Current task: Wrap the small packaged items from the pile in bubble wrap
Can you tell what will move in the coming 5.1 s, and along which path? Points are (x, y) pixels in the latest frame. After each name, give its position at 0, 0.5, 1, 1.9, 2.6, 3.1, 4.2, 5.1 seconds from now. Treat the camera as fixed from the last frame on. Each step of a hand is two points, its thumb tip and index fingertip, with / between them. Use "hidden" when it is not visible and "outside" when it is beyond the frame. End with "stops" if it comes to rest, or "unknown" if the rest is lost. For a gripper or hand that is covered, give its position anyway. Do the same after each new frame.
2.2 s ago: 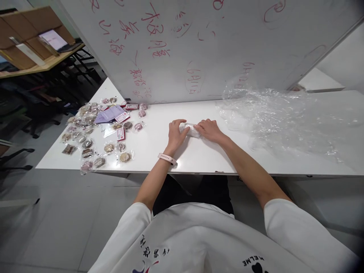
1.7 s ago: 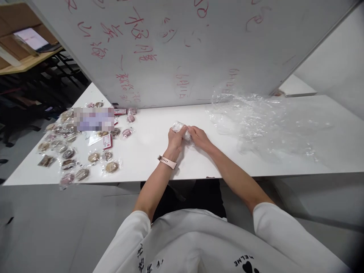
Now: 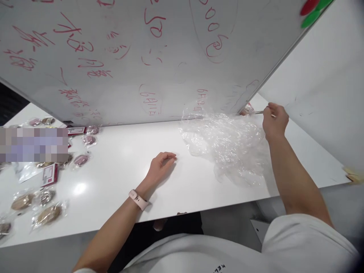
clear bubble wrap sheet: (222, 146) (200, 156) (196, 183) (145, 194) (134, 188) (134, 182) (140, 190) (143, 176)
left hand: (174, 159)/(176, 157) (177, 152)/(172, 147) (149, 138)/(142, 139) (104, 194)/(99, 176) (91, 161)/(93, 153) (90, 143)/(82, 134) (94, 240)/(104, 248) (118, 187)/(132, 169)
right hand: (266, 109)/(266, 105) (210, 174)/(204, 171) (270, 173)/(250, 154) (161, 179)/(160, 165) (142, 177)/(142, 164) (143, 177)/(143, 164) (174, 176)/(167, 174) (146, 197)/(143, 176)

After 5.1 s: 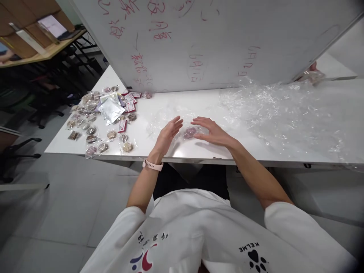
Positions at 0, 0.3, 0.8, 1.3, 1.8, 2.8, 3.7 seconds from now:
clear bubble wrap sheet: (187, 127) (182, 124) (184, 127) (186, 127) (183, 127) (187, 114) (191, 117)
pink item in clear packet: (190, 133) (189, 132) (189, 131) (188, 131) (185, 128) (186, 114) (190, 119)
left hand: (175, 123)/(182, 116) (189, 141)/(187, 126) (184, 128)/(181, 127) (184, 127)/(182, 131) (180, 121)/(178, 125) (188, 119)/(182, 115) (194, 127)/(194, 121)
right hand: (193, 136)/(189, 124) (195, 133)/(192, 127) (200, 125)/(201, 124) (221, 113)/(223, 118) (190, 130)/(186, 127) (192, 117)/(194, 118) (185, 124)/(183, 123)

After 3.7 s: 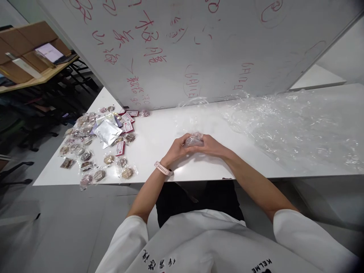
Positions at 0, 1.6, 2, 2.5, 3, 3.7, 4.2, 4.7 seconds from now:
clear bubble wrap sheet: (193, 135) (194, 148) (198, 137) (236, 133) outside outside (325, 67) (306, 81)
pink item in clear packet: (194, 140) (194, 149) (197, 138) (235, 134) outside outside (325, 68) hidden
right hand: (189, 146)/(186, 143) (197, 149)/(192, 143) (195, 139)/(197, 132) (235, 134)/(232, 132) outside outside (329, 69)/(328, 65) (297, 77)/(306, 76)

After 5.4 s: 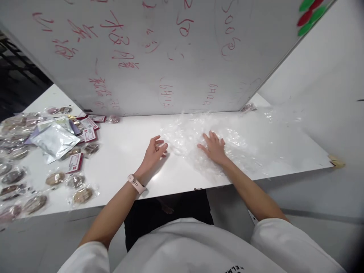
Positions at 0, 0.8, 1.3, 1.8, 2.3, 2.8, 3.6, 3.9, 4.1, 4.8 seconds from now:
clear bubble wrap sheet: (199, 138) (176, 126) (181, 152) (172, 160) (167, 152) stops
round tan item in clear packet: (82, 196) (82, 196) (82, 196) (82, 196) (81, 200) (79, 205) (83, 208) (83, 179) (107, 180) (134, 179)
left hand: (166, 144)/(161, 136) (104, 112)/(78, 91) (91, 129)/(81, 122) (166, 170)/(164, 155) (103, 177)/(87, 171) (83, 196)/(82, 191) (100, 195)/(90, 198) (98, 173)/(85, 171) (123, 180)/(108, 170) (137, 175)/(139, 165)
right hand: (199, 144)/(204, 135) (207, 103)/(212, 101) unknown

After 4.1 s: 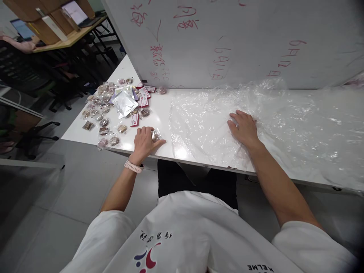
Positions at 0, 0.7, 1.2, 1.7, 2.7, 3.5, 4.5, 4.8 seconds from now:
clear bubble wrap sheet: (205, 127) (205, 127) (205, 127) (208, 129) (200, 119) (200, 121) (194, 127) (193, 129)
round tan item in clear packet: (155, 135) (180, 133) (207, 133) (207, 133) (207, 133) (207, 133) (182, 142) (181, 153)
left hand: (164, 141)/(154, 130) (177, 137)/(181, 128) (197, 155)/(190, 134) (175, 156)/(176, 156) (168, 130)/(166, 129) (197, 152)/(195, 142) (188, 156)/(191, 153) (180, 143)/(183, 138)
right hand: (230, 122)/(229, 116) (228, 123)/(225, 116) (234, 118)/(232, 109) (249, 165)/(251, 168) (232, 124)/(230, 120) (230, 120)/(222, 116) (187, 140)/(186, 138) (189, 140)/(187, 141)

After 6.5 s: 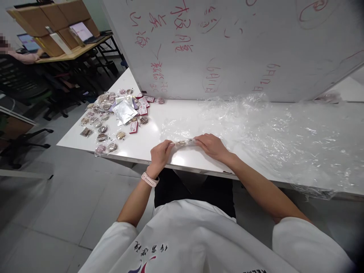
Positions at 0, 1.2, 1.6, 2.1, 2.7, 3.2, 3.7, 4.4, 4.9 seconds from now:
clear bubble wrap sheet: (191, 133) (195, 130) (199, 132) (205, 129) (191, 135) (183, 136) (186, 139) (185, 136) (188, 137)
round tan item in clear packet: (180, 143) (188, 138) (190, 138) (192, 139) (191, 140) (183, 142) (185, 143) (185, 136) (188, 137)
left hand: (172, 143)/(172, 144) (190, 142)/(187, 132) (192, 145)/(191, 136) (191, 145)/(191, 139) (191, 145)/(192, 140) (184, 147)/(184, 133) (186, 148)/(186, 138) (182, 133)/(173, 122) (185, 142)/(188, 135)
right hand: (195, 141)/(193, 141) (187, 146)/(179, 141) (223, 136)/(225, 145) (242, 117)/(246, 115) (196, 144)/(191, 139) (187, 151)/(183, 142) (193, 147)/(186, 140) (189, 132)/(191, 130) (185, 138)/(179, 130)

